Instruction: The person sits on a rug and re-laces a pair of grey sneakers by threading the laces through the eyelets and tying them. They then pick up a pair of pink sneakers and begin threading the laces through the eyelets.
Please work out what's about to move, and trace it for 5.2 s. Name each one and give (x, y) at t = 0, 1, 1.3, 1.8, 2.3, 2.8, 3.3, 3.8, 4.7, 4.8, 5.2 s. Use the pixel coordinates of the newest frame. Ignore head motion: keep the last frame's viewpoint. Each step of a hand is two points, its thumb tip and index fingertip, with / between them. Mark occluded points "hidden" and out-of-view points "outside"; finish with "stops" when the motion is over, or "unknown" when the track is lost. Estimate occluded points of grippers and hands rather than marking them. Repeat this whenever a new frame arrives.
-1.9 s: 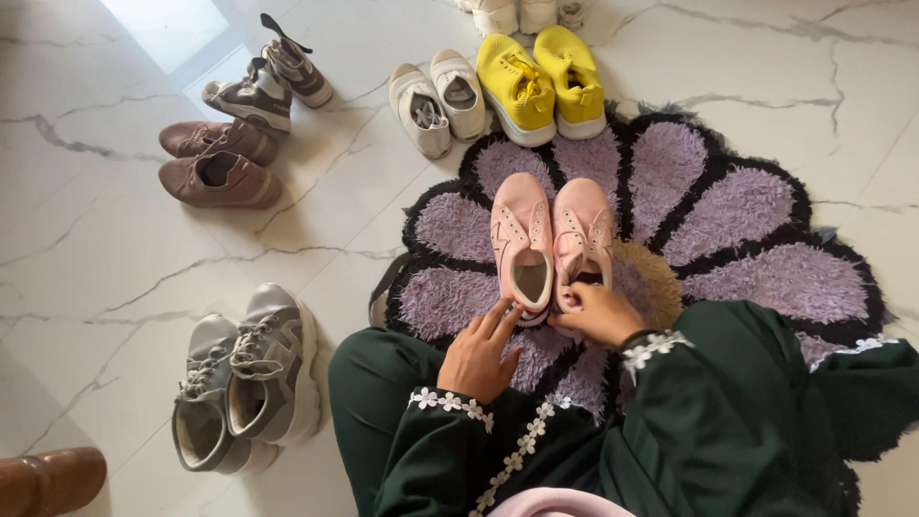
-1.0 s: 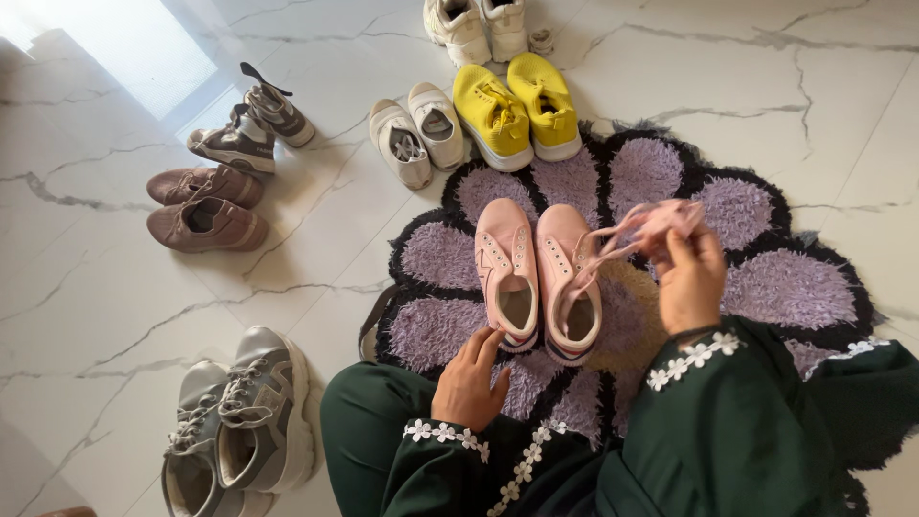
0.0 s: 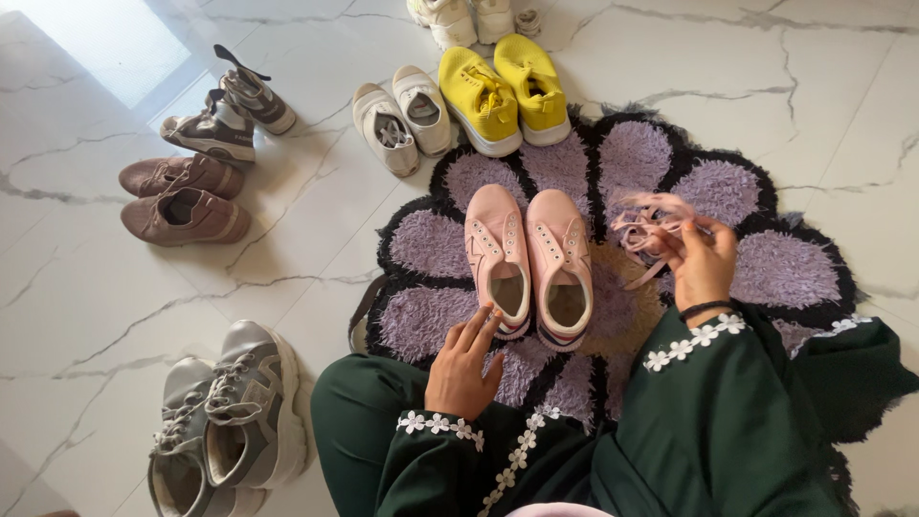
pink shoelace: (649, 237) (657, 227) (634, 232) (580, 263) (474, 282) (482, 281) (509, 308) (532, 270) (522, 277) stops
pink shoelace: (658, 218) (647, 233) (647, 233) (647, 233) (647, 233) (647, 233) (647, 233) (647, 233) (648, 234) (644, 232) (652, 218)
left hand: (500, 358)/(496, 311) (512, 333)/(503, 297) (509, 324)/(501, 293) (499, 321)/(497, 307) (346, 306)/(348, 297) (377, 302)/(381, 289) (491, 340)/(515, 311) (454, 308)/(461, 286) (465, 316)/(477, 289) (466, 317)/(481, 288) (477, 318)/(492, 290)
right hand: (689, 222)/(694, 217) (622, 262)/(624, 237) (582, 262)/(582, 225) (517, 329)/(507, 309) (581, 271)/(585, 263) (584, 282)/(596, 263) (514, 315)/(513, 302) (621, 265)/(619, 256) (616, 281)/(615, 263) (617, 281)/(620, 275) (682, 209)/(673, 210)

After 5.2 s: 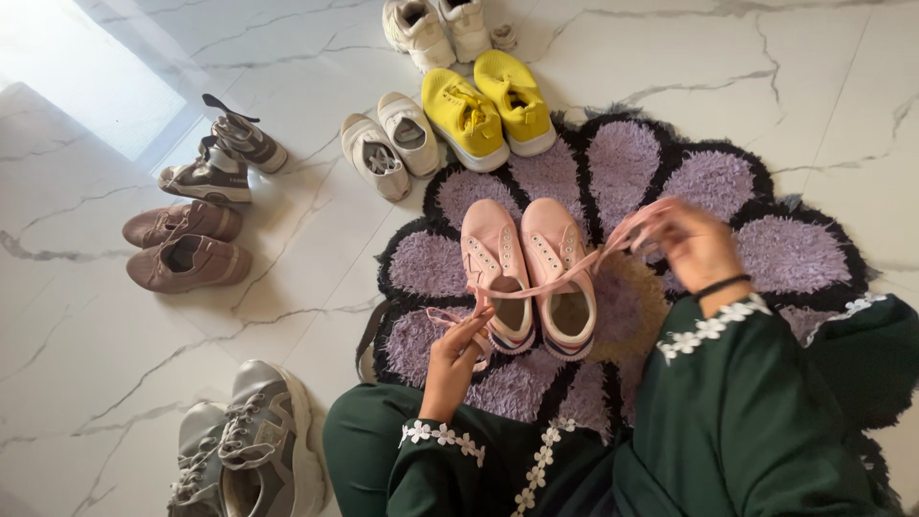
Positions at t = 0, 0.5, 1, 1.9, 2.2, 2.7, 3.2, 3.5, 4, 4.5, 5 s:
pink shoelace: (520, 293) (513, 298) (504, 303) (541, 307) (551, 294) (545, 277) (549, 282) (540, 276) (538, 275) (533, 270) (543, 267)
pink shoelace: (643, 223) (703, 205) stops
left hand: (477, 342)/(490, 312) (484, 351)/(497, 324) (485, 355)/(499, 336) (499, 347)/(505, 330) (498, 339)/(504, 322) (499, 317)/(497, 300) (508, 321)/(509, 303) (495, 315)/(490, 301) (498, 319)/(494, 302) (482, 312)/(478, 291) (479, 313)/(475, 297)
right hand: (674, 208)/(666, 210) (529, 318)/(518, 283) (524, 337)/(516, 320) (590, 290)/(586, 283) (613, 271)/(612, 259) (611, 258)/(598, 248) (616, 258)/(601, 254) (597, 267)/(581, 263) (596, 264)/(583, 260) (598, 259)/(593, 247) (608, 233)/(613, 228)

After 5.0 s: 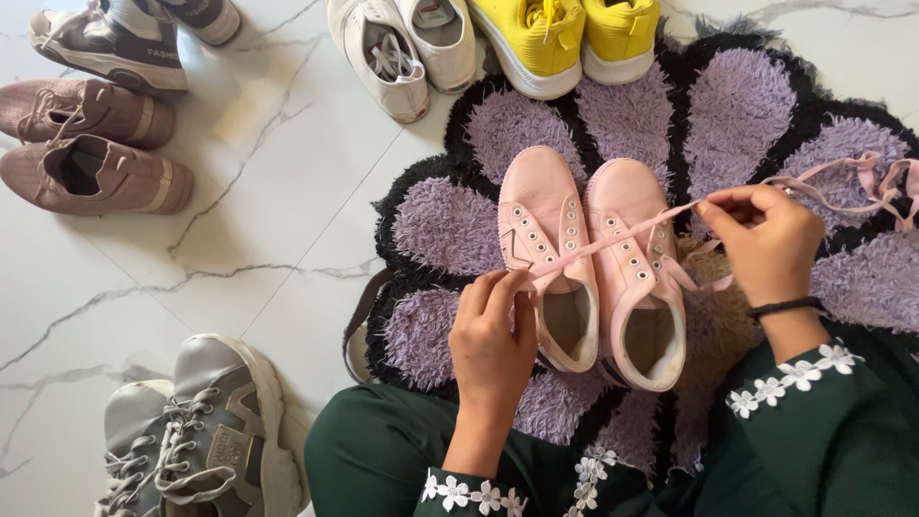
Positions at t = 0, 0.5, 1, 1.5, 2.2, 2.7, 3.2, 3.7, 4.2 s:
pink shoelace: (615, 238) (576, 269) (594, 241) (609, 249) (604, 220) (594, 230) (583, 177) (578, 205) (570, 215)
left hand: (524, 293)/(524, 272) (460, 282)/(465, 279) (476, 278)/(471, 272) (501, 283)/(496, 282) (491, 258)/(490, 249) (468, 256)/(470, 249) (459, 175)/(451, 172) (447, 186)/(442, 184) (438, 197)/(435, 200)
right hand: (703, 201)/(712, 195) (680, 263)/(683, 256) (703, 210)/(720, 210) (719, 224)/(731, 215) (719, 212)/(726, 203) (723, 218)/(727, 211) (708, 186)/(716, 185) (702, 222)/(707, 223) (692, 218)/(693, 221)

